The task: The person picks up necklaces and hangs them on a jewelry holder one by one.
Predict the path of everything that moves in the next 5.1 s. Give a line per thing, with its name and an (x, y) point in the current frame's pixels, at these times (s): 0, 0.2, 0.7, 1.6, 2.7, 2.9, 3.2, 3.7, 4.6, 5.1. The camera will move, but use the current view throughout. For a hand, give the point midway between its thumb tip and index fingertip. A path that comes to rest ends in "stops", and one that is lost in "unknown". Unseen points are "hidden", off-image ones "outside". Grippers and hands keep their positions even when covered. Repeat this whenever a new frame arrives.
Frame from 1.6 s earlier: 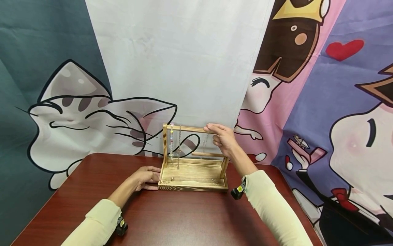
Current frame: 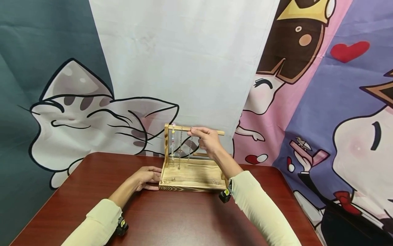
right hand: (190, 130) (189, 130) (187, 134) (190, 141) (184, 164) (183, 167) (179, 175) (167, 186) (164, 188) (168, 188)

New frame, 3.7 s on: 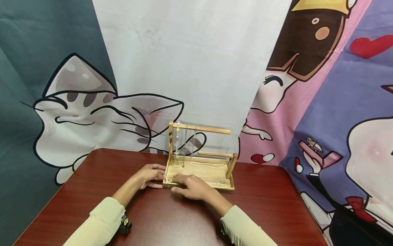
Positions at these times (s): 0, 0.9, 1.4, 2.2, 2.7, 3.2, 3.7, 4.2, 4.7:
thin necklace with small pendant: (174, 178) (175, 177) (177, 178) (195, 174) (198, 174) stops
right hand: (171, 185) (168, 187) (172, 187) (192, 179) (199, 175) (203, 173) (203, 171) (198, 171) (199, 172)

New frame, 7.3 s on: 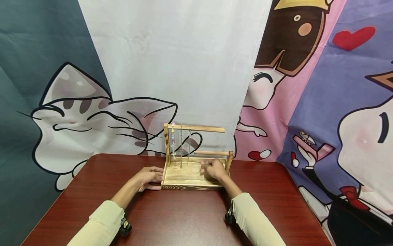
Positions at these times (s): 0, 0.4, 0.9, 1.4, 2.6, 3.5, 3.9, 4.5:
thin necklace with small pendant: (200, 172) (200, 171) (200, 172) (200, 171) (202, 167) (205, 157) (210, 153) (213, 145)
right hand: (201, 167) (201, 163) (201, 162) (200, 161) (202, 152) (208, 139) (211, 132) (216, 123)

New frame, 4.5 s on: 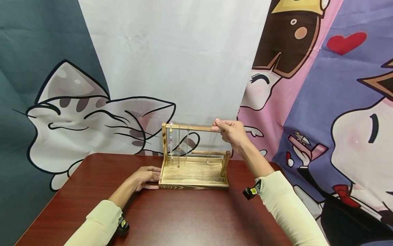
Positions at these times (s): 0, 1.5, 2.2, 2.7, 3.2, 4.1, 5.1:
thin necklace with small pendant: (211, 145) (222, 133) (219, 137) (215, 140) (205, 141) (193, 142) (193, 144)
right hand: (214, 122) (228, 110) (223, 116) (216, 119) (207, 121) (194, 124) (198, 132)

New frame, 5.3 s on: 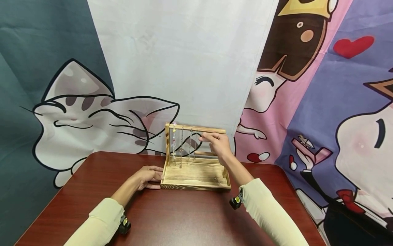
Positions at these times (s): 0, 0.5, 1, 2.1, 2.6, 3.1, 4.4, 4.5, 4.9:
fine metal chain necklace: (217, 180) (217, 180) (217, 180) hidden (215, 182) (212, 181) (196, 173) (195, 173) (192, 172)
right hand: (202, 134) (203, 141) (203, 152) (207, 178) (210, 191) (208, 191) (190, 182) (188, 180) (186, 176)

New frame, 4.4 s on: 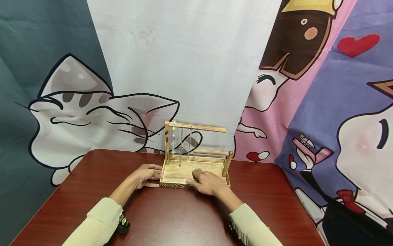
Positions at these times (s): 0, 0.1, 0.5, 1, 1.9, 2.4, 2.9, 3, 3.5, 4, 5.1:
right hand: (189, 180) (187, 179) (186, 175) (194, 172) (199, 171) (199, 173) (201, 170) (201, 170) (203, 171) (203, 170) (201, 165)

